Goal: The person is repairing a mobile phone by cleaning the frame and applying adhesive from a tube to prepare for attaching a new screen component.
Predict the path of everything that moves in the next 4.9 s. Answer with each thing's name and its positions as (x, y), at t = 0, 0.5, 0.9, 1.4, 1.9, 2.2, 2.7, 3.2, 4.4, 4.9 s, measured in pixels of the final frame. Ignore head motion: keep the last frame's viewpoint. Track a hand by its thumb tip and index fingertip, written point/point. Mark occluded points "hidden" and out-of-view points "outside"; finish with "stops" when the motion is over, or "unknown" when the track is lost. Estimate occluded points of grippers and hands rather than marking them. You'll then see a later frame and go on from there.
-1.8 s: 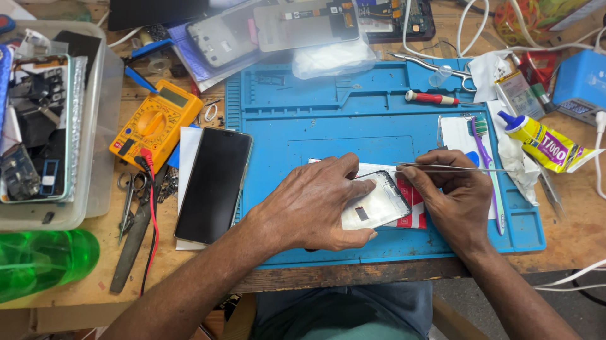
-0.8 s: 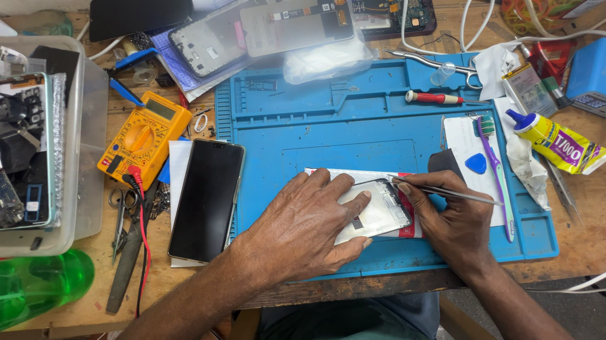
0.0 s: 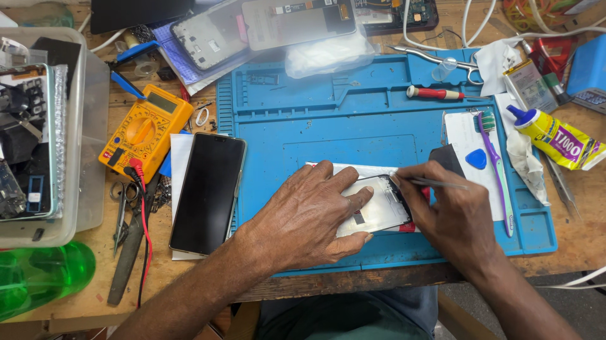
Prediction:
silver phone frame with black rim: (365, 208) (364, 210) (363, 212) (366, 213) (371, 217) (370, 217) (367, 218) (367, 219) (353, 213) (354, 215)
metal tweezers: (431, 182) (434, 181) (429, 184) (458, 211) (441, 197) (436, 202) (424, 217) (437, 204) (435, 209) (433, 200)
left hand: (363, 239)/(362, 196) (363, 242)/(359, 200) (363, 243)/(360, 200) (368, 249)/(362, 192) (382, 257)/(360, 201) (384, 257)/(358, 207) (381, 255)/(355, 204) (382, 254)/(356, 213) (334, 261)/(323, 210) (340, 269)/(327, 215)
right hand: (398, 183)/(403, 173) (397, 183)/(400, 174) (396, 184)/(401, 174) (412, 197)/(415, 180) (404, 189)/(404, 176) (399, 190)/(399, 176) (395, 197)/(395, 183) (396, 196)/(393, 183) (392, 190)/(391, 175) (397, 184)/(399, 170)

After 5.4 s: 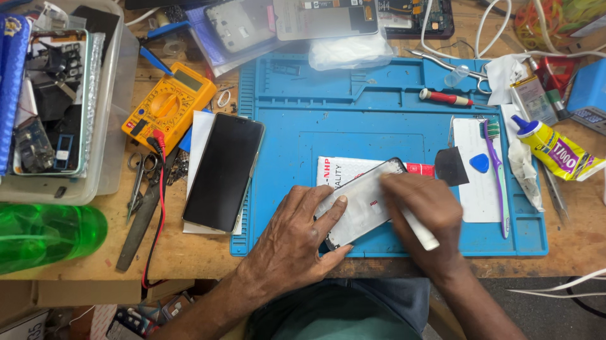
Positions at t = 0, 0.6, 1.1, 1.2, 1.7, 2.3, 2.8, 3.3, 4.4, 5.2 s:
metal tweezers: (412, 219) (411, 203) (392, 224) (403, 207) (397, 210) (395, 210) (380, 237) (379, 231) (385, 220) (378, 226)
left hand: (348, 252)/(341, 199) (348, 253)/(333, 201) (348, 251)/(327, 200) (348, 252)/(327, 200) (347, 251)/(326, 203) (350, 251)/(324, 204) (351, 250)/(325, 208) stops
right hand: (391, 191)/(389, 174) (382, 189)/(381, 175) (369, 197)/(366, 181) (368, 198)/(366, 181) (355, 202)/(352, 189) (360, 196)/(361, 184) (356, 208)/(355, 196) (354, 213)/(350, 201) (357, 202)/(357, 193) (354, 202)/(355, 193)

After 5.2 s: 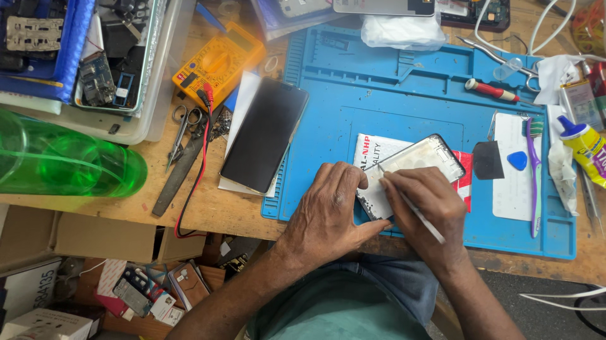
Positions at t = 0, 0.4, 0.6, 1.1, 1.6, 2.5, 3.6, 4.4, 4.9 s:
silver phone frame with black rim: (410, 178) (407, 180) (407, 181) (401, 182) (403, 182) (412, 171) (411, 170) (417, 176) (424, 175)
metal tweezers: (413, 207) (429, 192) (413, 206) (417, 175) (480, 144) (524, 215) (433, 207) (465, 198) (497, 212)
left hand: (383, 229)/(362, 186) (379, 228)/(360, 177) (379, 227)/(360, 172) (378, 226)/(359, 173) (377, 224)/(360, 175) (372, 201)/(376, 164) (364, 200)/(374, 163) (372, 209)/(369, 148) (376, 203)/(376, 140)
right hand: (391, 182)/(394, 172) (392, 181)/(394, 169) (382, 188)/(382, 174) (393, 169)/(396, 157) (452, 150)/(455, 141) (473, 196)/(480, 190) (403, 202)/(401, 193) (426, 194)/(420, 190) (588, 191)/(599, 179)

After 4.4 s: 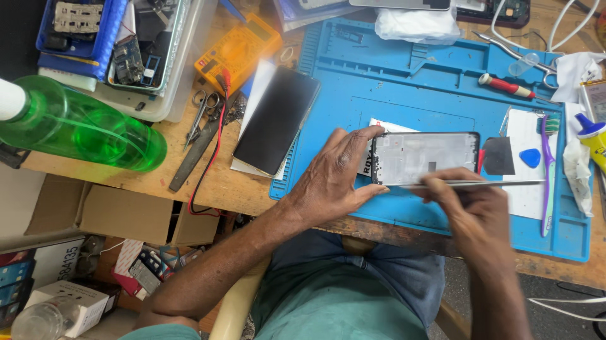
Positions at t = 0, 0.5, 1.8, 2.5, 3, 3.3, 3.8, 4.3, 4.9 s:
metal tweezers: (473, 183) (511, 201) stops
crumpled white tissue: (579, 175) (579, 175) (420, 124) (491, 114) (363, 168) (366, 161) (371, 172) (382, 185) (458, 145)
left hand: (380, 192)/(379, 131) (384, 187)/(386, 125) (380, 190)/(366, 108) (377, 189)/(367, 112) (374, 182)/(367, 111) (374, 185)/(369, 113) (373, 182)/(376, 121) (383, 185)/(384, 125) (385, 187)/(396, 152)
right hand: (435, 181)/(429, 178) (604, 184)/outside (437, 141)/(442, 135) (496, 137)/(499, 124) (381, 198)/(371, 157) (361, 206)/(376, 155) (376, 218)/(383, 173) (395, 216)/(399, 187) (443, 182)/(474, 143)

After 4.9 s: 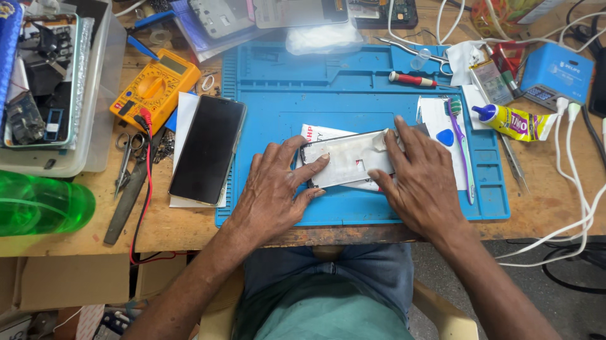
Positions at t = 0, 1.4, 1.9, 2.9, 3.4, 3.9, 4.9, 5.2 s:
silver phone frame with black rim: (348, 160) (361, 158) (367, 157) (362, 158) (393, 165) (401, 168) (360, 170) (357, 164)
crumpled white tissue: (381, 142) (305, 183) (347, 182) (420, 179) (432, 180) (500, 202) (520, 147) (524, 151)
red and white packet: (352, 159) (352, 159) (352, 159) (352, 159) (352, 159) (352, 159) (340, 161) (352, 163)
left hand: (323, 195)/(325, 161) (313, 195)/(306, 141) (320, 199)/(306, 134) (328, 196)/(317, 149) (328, 197)/(325, 145) (368, 189)/(424, 158) (368, 196)/(351, 144) (342, 194)/(334, 138)
right hand: (374, 178)/(393, 138) (321, 230)/(321, 181) (312, 205)/(315, 152) (432, 187)/(421, 172) (453, 193)/(442, 175) (510, 199)/(506, 185) (508, 177)/(515, 166) (466, 184)/(472, 172)

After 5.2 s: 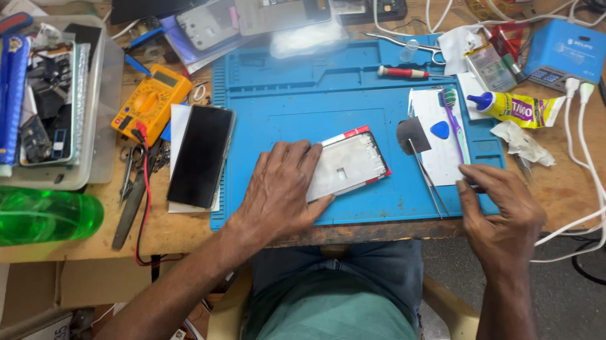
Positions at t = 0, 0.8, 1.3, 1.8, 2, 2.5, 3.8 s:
silver phone frame with black rim: (339, 168) (332, 157) (326, 163) (319, 163) (317, 162) (316, 161) (318, 155)
metal tweezers: (429, 179) hidden hidden hidden hidden hidden (444, 184)
red and white packet: (333, 167) (325, 157) (318, 164) (312, 163) (311, 163) (311, 160) (315, 155)
left hand: (328, 198)/(316, 143) (289, 193)/(271, 131) (291, 196)/(273, 126) (290, 198)/(268, 126) (288, 198)/(267, 126) (285, 195)/(266, 125) (361, 232)/(369, 196)
right hand: (460, 182)/(465, 169) (376, 186)/(379, 120) (379, 190)/(381, 134) (374, 192)/(379, 135) (373, 192)/(378, 134) (378, 192)/(382, 136) (436, 187)/(436, 165)

